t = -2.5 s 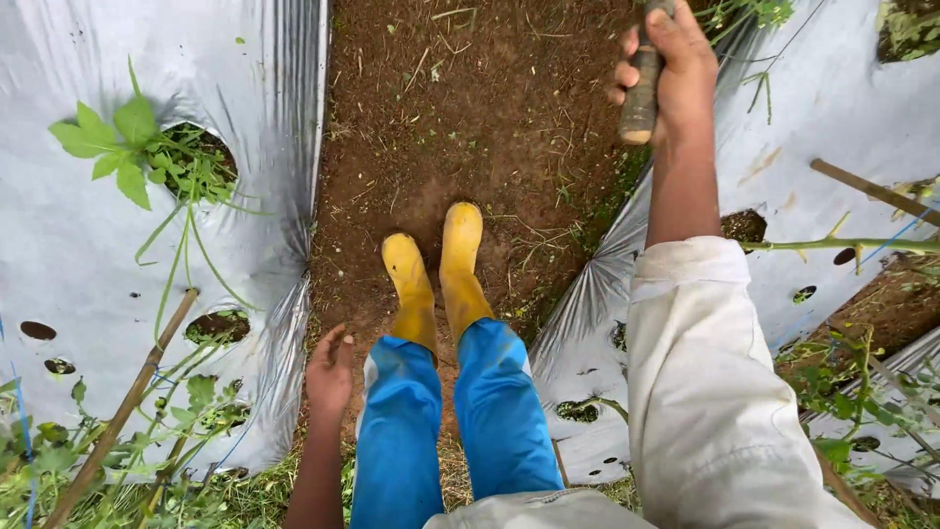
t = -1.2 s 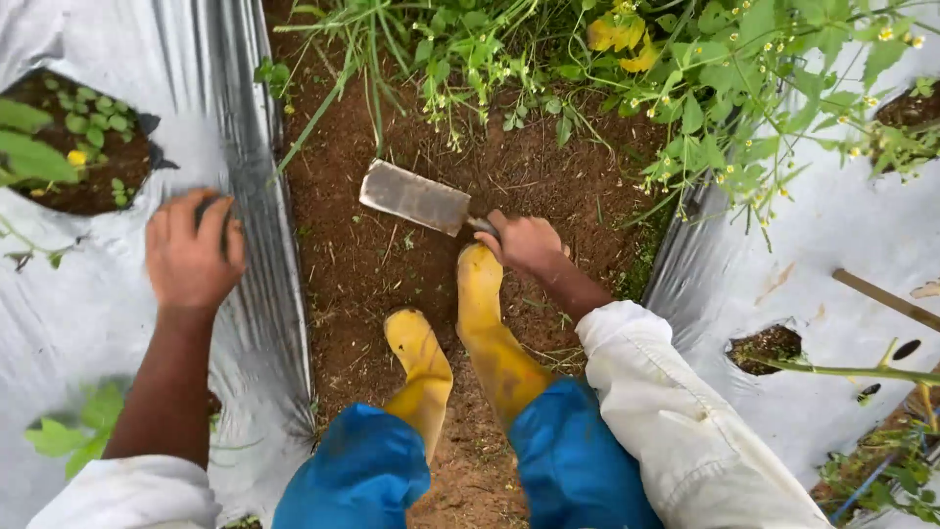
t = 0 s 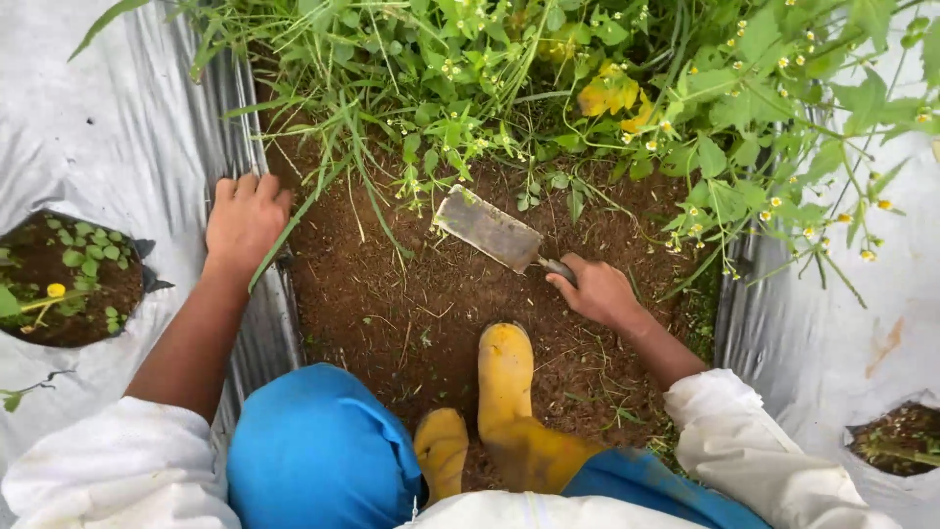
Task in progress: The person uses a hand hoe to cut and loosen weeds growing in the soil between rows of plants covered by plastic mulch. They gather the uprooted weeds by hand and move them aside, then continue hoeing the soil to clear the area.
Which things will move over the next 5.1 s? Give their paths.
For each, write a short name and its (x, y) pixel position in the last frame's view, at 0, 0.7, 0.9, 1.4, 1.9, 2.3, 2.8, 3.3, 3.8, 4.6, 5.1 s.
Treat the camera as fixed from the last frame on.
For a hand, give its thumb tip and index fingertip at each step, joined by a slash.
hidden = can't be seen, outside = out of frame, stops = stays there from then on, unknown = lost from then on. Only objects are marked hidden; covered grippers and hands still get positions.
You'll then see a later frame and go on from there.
hand hoe with flat metal blade: (514, 245) (558, 265) (655, 276) (623, 232) (631, 232) (624, 232) (623, 245) (707, 292) (701, 280) (713, 253) (718, 259)
left hand: (278, 200)/(274, 207) (358, 201)/(360, 150) (252, 194)/(246, 168) (259, 211)/(264, 207) (257, 210)/(260, 203) (259, 212)/(260, 203) (254, 212)/(261, 206) (247, 210)/(253, 204) (250, 211)/(256, 206) stops
right hand: (553, 280)/(561, 273) (575, 314)/(584, 314) (631, 314)/(631, 314) (596, 261)/(600, 266) (607, 265)/(607, 270) (604, 267)/(609, 275) (606, 274)/(610, 285) (680, 307)/(691, 310) (680, 293)/(682, 295) (686, 270)/(697, 273) (692, 273)/(699, 284)

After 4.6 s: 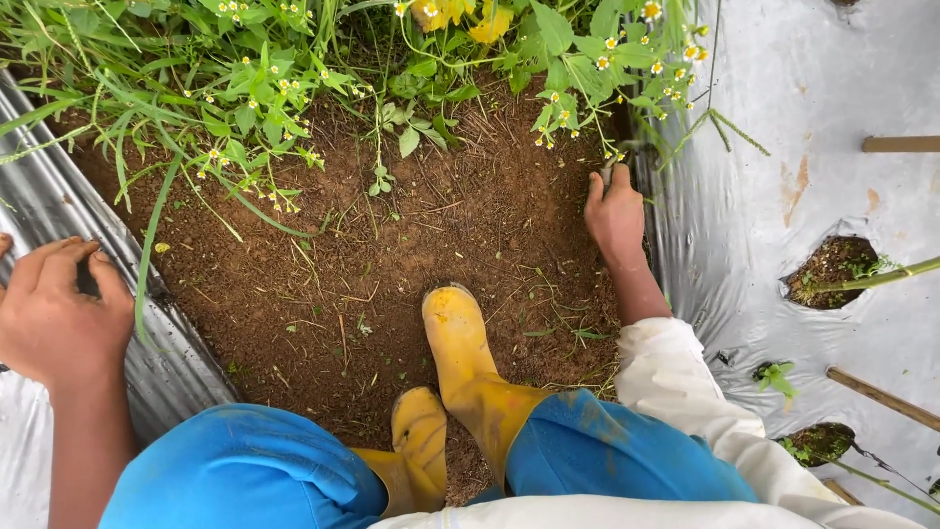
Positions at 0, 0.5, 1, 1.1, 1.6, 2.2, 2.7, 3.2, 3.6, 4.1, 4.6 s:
hand hoe with flat metal blade: (617, 151) (622, 156) (612, 156) (608, 156) (605, 171) (609, 178) (614, 174) (610, 185) (605, 190) (611, 193) (567, 194)
right hand: (596, 177)/(608, 177) (602, 178)/(611, 187) (593, 175)/(598, 195) (586, 170)/(584, 182) (581, 188)/(580, 206) (590, 199)/(594, 216) (594, 198)/(604, 206) (589, 209)/(597, 225) (586, 216)/(597, 233) (593, 219)/(607, 232) (560, 231)/(575, 238)

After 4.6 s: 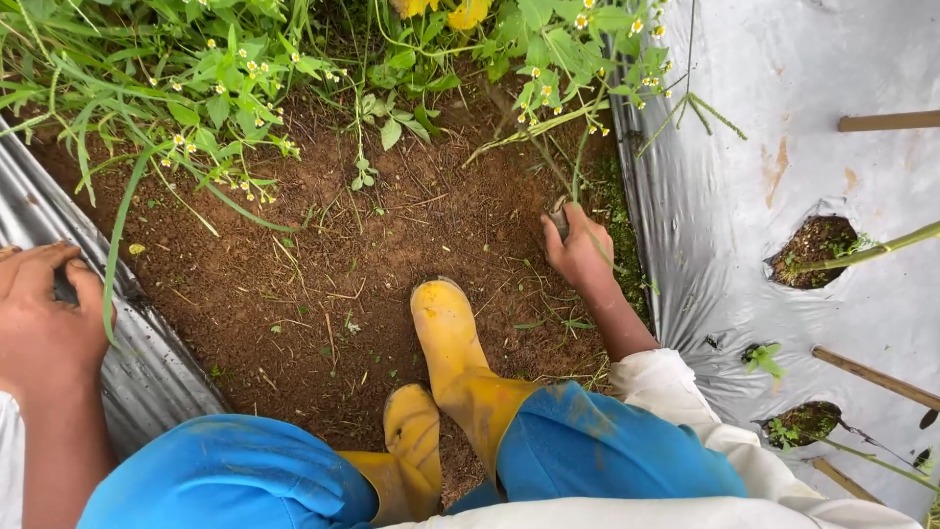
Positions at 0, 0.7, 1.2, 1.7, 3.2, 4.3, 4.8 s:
hand hoe with flat metal blade: (552, 184) (592, 166) (558, 180) (556, 166) (477, 164) (455, 197) (551, 204)
right hand: (546, 221)/(562, 228) (579, 192)/(586, 201) (538, 215)/(539, 229) (533, 195)/(534, 214) (481, 200)/(489, 224) (472, 226)/(479, 249) (550, 243)/(541, 261)

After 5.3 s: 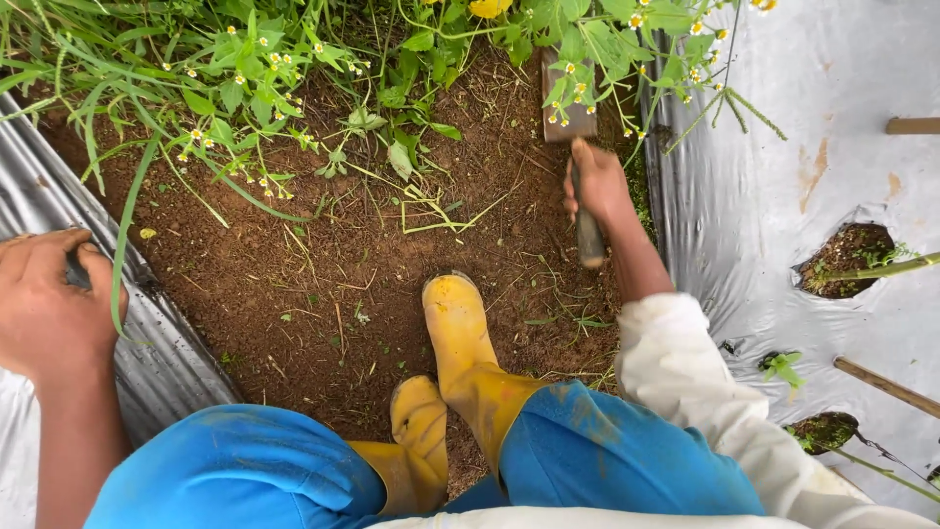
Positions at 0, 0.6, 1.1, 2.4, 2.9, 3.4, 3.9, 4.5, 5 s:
hand hoe with flat metal blade: (571, 129) (563, 93) (577, 132) (528, 132) (536, 132) (601, 114) (585, 91) (565, 78) (568, 80)
leafy weed clump with small white-yellow flowers: (611, 37) (611, 37) (611, 37) (611, 37) (435, 16) (241, 6) outside outside outside
left hand: (76, 252)/(85, 239) (83, 246)/(84, 234) (88, 244)/(90, 234) (282, 214)/(274, 210) (516, 60)/(552, 35) (435, 31)/(402, 3) (451, 64)/outside (454, 65)/outside (452, 51)/outside
right hand: (576, 140)/(568, 176) (562, 102)/(564, 112) (578, 145)/(571, 177) (514, 156)/(525, 129) (516, 189)/(535, 144) (577, 161)/(577, 152) (593, 122)/(567, 132) (583, 108)/(556, 121) (575, 111)/(557, 128)

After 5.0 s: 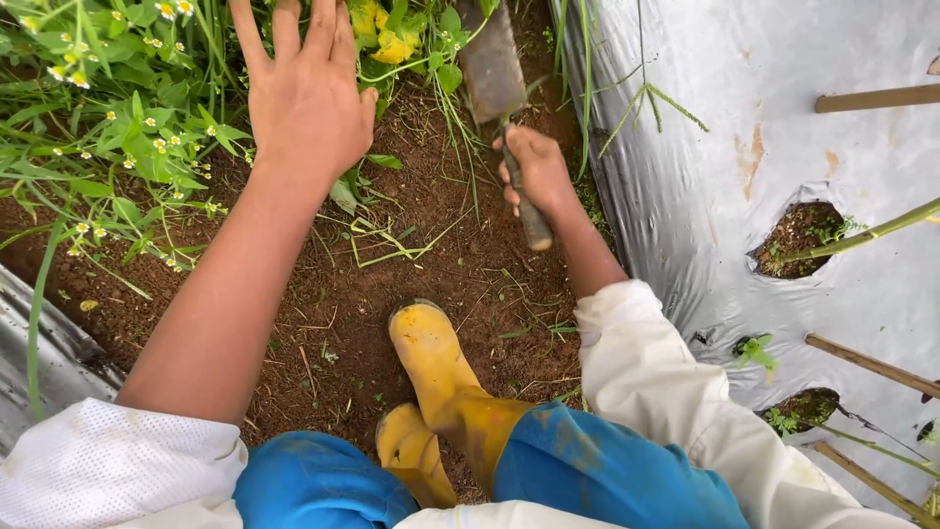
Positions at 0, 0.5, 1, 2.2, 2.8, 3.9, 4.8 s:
hand hoe with flat metal blade: (499, 103) (529, 117) (607, 101) (549, 85) (526, 77) (494, 114) (464, 114)
leafy weed clump with small white-yellow flowers: (110, 32) (112, 40) (122, 48) (274, 71) (54, 57) (68, 59) (74, 77)
left hand: (376, 92)/outside (378, 94)/(338, 14) (391, 105)/(341, 20) (352, 135)/(324, 109) (188, 91)/(62, 22) (135, 139)/(19, 97) (143, 154)/(52, 135)
right hand: (512, 133)/(497, 151) (518, 172)/(517, 186) (565, 153)/(575, 151) (527, 119)/(532, 131) (512, 107)/(504, 132) (487, 154)/(479, 174) (465, 153)/(461, 173)

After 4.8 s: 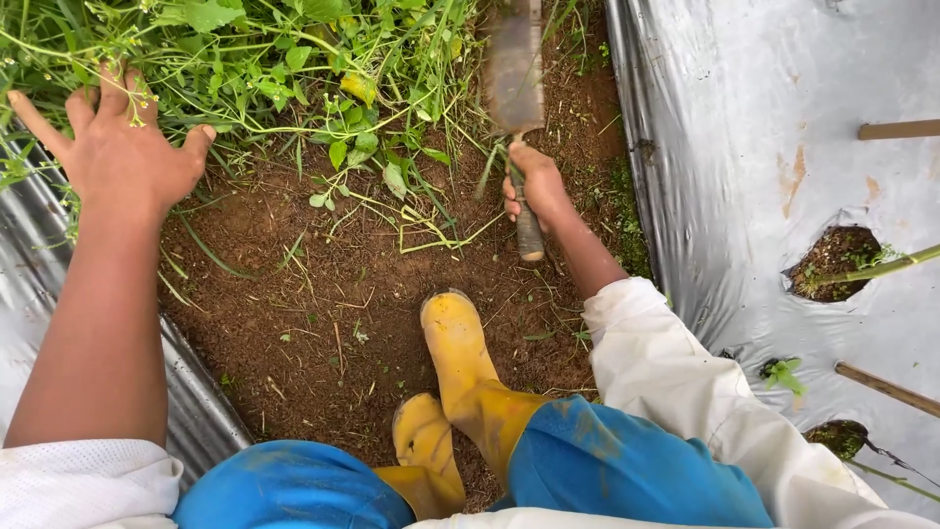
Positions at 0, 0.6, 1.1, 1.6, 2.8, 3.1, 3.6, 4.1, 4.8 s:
hand hoe with flat metal blade: (515, 112) (509, 103) (506, 100) (532, 94) (565, 83) (620, 44) (567, 55) (558, 58) (520, 83)
left hand: (214, 122)/(136, 97) (211, 132)/(146, 101) (211, 130)/(153, 103) stops
right hand: (511, 149)/(506, 168) (513, 144)/(510, 164) (502, 140)/(499, 157) (521, 126)/(515, 146) (550, 125)/(540, 147) (590, 71)/(575, 91) (550, 82)/(546, 108) (545, 82)/(539, 109) (515, 114)/(520, 137)

